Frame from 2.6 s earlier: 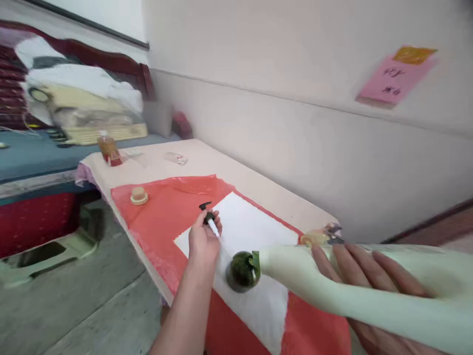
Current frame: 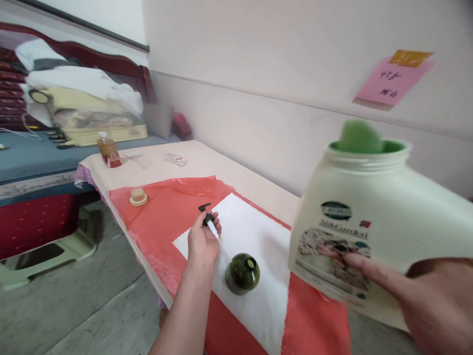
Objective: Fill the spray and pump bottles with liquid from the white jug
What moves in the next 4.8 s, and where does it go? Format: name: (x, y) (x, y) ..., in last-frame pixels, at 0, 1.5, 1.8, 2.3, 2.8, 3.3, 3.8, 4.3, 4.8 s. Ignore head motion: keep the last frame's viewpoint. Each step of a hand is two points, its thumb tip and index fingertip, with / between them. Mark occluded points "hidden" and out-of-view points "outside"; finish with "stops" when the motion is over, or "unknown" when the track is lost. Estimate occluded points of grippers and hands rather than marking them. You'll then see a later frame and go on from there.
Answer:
dark green bottle: (242, 274) (256, 269) (281, 270) (308, 271) (316, 279) (313, 281) (319, 284) (326, 300) (319, 287)
black pump head with tube: (208, 219) (257, 218) (268, 226) (292, 239) (292, 241) (289, 241) (287, 240) (295, 244) (293, 241)
left hand: (207, 213)/(209, 213) (253, 220)/(250, 218) (258, 226)/(257, 224) (280, 241)/(277, 237) (277, 236)/(272, 232) (277, 238)/(271, 232) (282, 243)/(266, 228) (285, 247)/(276, 234) (283, 246)/(281, 248)

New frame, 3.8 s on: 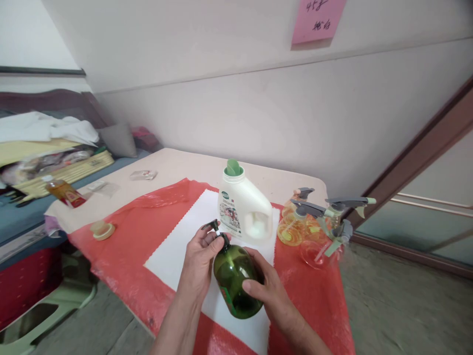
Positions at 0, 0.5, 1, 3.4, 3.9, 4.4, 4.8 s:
dark green bottle: (238, 281) (246, 298) (238, 285) (326, 277) (326, 277) (310, 273) (310, 273)
black pump head with tube: (219, 234) (225, 237) (223, 233) (312, 253) stops
left hand: (224, 236)/(218, 222) (225, 240)/(227, 225) (229, 238)/(232, 240) (304, 291)/(292, 250) (301, 289)/(291, 248) (264, 265)/(261, 249) (248, 261)/(245, 246)
right hand: (244, 282)/(238, 251) (263, 270)/(233, 272) (247, 282)/(236, 252) unknown

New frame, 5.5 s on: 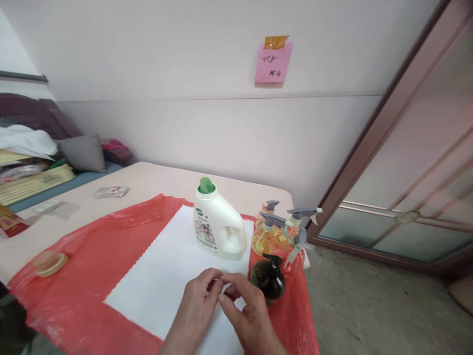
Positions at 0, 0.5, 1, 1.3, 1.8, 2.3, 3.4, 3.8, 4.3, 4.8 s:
dark green bottle: (268, 281) (268, 281) (268, 281) (268, 281) (268, 281) (261, 282) (217, 286) (212, 289) (210, 285) (207, 284)
black pump head with tube: (274, 261) (274, 261) (274, 261) (274, 261) (274, 261) hidden (194, 251) (186, 250) (175, 253) (170, 251)
left hand: (222, 277)/(228, 281) (222, 277)/(228, 277) (199, 263)/(176, 234) (198, 263)/(176, 234) (199, 262)/(177, 234) (204, 266)/(197, 246) (212, 263)/(214, 252) (200, 257)/(204, 252) (189, 249)/(195, 251) (185, 248)/(190, 251)
right hand: (224, 293)/(218, 283) (222, 296)/(217, 280) (235, 279)/(250, 238) (235, 278)/(247, 239) (234, 281)/(244, 241) (262, 277)/(263, 259) (240, 263)/(221, 263) (230, 271)/(204, 284) (230, 273)/(217, 267) (230, 282)/(218, 265)

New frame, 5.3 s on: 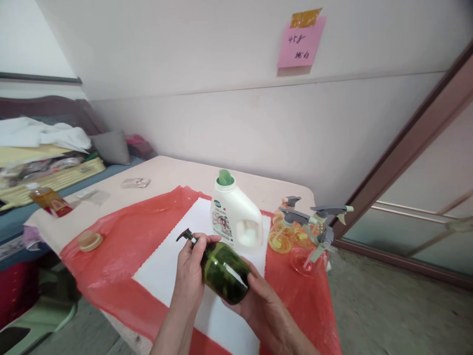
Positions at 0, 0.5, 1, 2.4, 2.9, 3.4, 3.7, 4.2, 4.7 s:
dark green bottle: (225, 272) (225, 272) (227, 274) (248, 175) (230, 160) (228, 156) (231, 162) (252, 200) (235, 267)
black pump head with tube: (190, 238) (190, 237) (193, 239) (155, 245) (155, 245) (156, 245) (159, 243) (162, 243) (148, 242)
left hand: (204, 237)/(208, 241) (204, 237)/(207, 241) (206, 238)/(210, 242) (168, 233)/(174, 237) (169, 232)/(175, 237) (171, 233)/(176, 237) (174, 232)/(179, 236) (176, 232)/(181, 236) (156, 232)/(163, 235)
right hand: (248, 270)/(235, 257) (248, 268)/(231, 259) (247, 265)/(228, 262) (253, 174)/(263, 155) (226, 157)/(239, 129) (221, 154)/(232, 127) (228, 162)/(239, 136) (253, 214)/(270, 188) (243, 288)/(249, 250)

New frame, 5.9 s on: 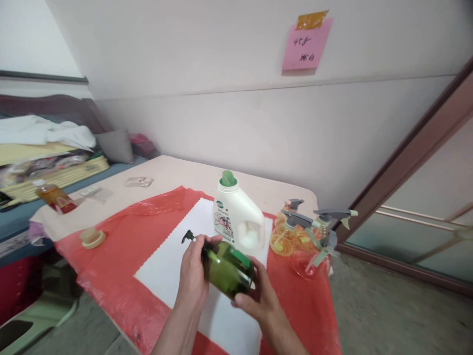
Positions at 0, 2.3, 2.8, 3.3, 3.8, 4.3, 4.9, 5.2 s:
dark green bottle: (230, 270) (185, 200) stops
black pump head with tube: (194, 239) (181, 185) stops
clear pink spray bottle: (306, 263) (306, 263) (311, 262) (282, 288) (234, 278) (229, 288) (221, 281) (224, 277)
grey and green trigger spray head: (328, 243) (328, 243) (333, 240) (256, 249) (197, 239) (186, 245) (174, 244) (174, 246)
left hand: (205, 235)/(210, 243) (214, 243)/(206, 228) (355, 251)/(350, 240) (259, 258)/(246, 247) (173, 235)/(178, 236) (206, 237)/(211, 244) (195, 233)/(199, 241) (194, 234)/(199, 242)
right hand: (245, 282)/(242, 260) (229, 287)/(222, 295) unknown

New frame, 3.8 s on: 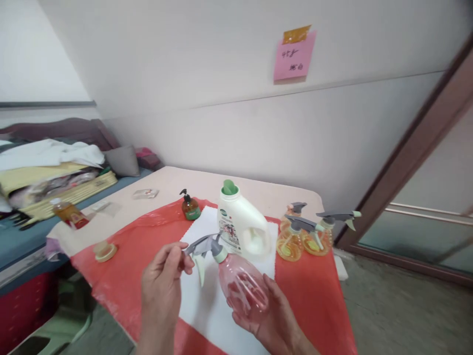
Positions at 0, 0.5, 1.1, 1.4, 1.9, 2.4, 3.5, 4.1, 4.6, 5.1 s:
clear pink spray bottle: (242, 286) (238, 297) (230, 290) (232, 286) (229, 285) (232, 290) (272, 202) (255, 171) (242, 165) (258, 175)
grey and green trigger spray head: (203, 248) (193, 255) (181, 254) (181, 256) (169, 258) (179, 257) (141, 268) (135, 269) stops
left hand: (180, 246)/(184, 245) (211, 246)/(216, 252) (200, 242)/(205, 250) (200, 243)/(205, 250) (191, 243)/(196, 251) (197, 244)/(204, 252) (151, 246)/(159, 252) (144, 247)/(150, 254) stops
right hand: (261, 271)/(240, 273) (247, 278)/(229, 295) (246, 293)/(236, 273) (253, 274)/(224, 284) (256, 277)/(234, 269) (252, 278)/(228, 278) (273, 208)/(283, 190) (238, 171)/(247, 143) (220, 160)/(230, 136) (236, 176)/(259, 145)

